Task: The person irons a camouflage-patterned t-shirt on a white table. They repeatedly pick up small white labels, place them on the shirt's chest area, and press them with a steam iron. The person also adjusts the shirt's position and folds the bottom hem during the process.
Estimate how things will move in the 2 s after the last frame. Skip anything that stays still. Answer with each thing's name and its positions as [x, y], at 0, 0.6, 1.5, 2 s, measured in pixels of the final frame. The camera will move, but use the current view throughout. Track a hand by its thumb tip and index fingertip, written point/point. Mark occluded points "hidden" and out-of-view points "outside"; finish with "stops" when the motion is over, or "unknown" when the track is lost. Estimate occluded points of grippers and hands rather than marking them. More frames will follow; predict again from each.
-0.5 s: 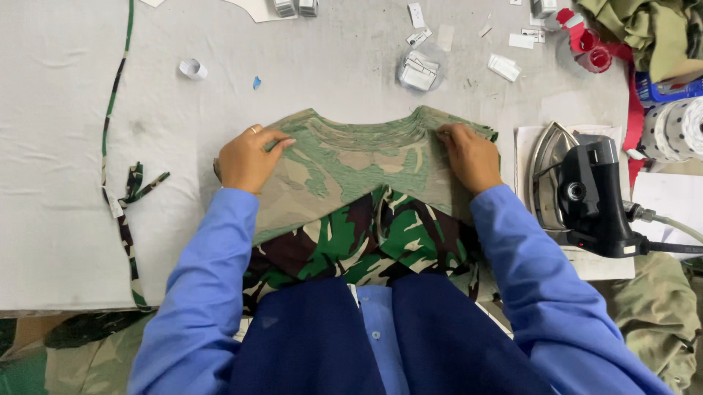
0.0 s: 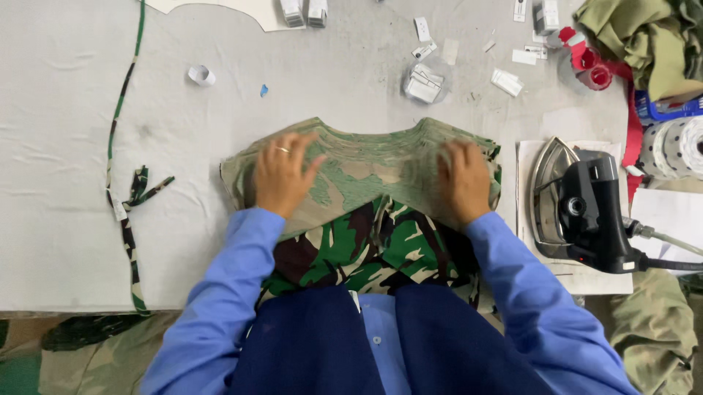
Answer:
camouflage t-shirt: [366, 208] [356, 219] [365, 217] [365, 217]
small white label: hidden [421, 80] [371, 196] [375, 188]
left hand: [324, 156]/[311, 136] [402, 274]/[401, 294] [365, 201]/[369, 193] [358, 197]/[320, 157]
right hand: [439, 154]/[444, 146] [428, 89]/[432, 87] [379, 207]/[384, 192] [378, 194]/[394, 183]

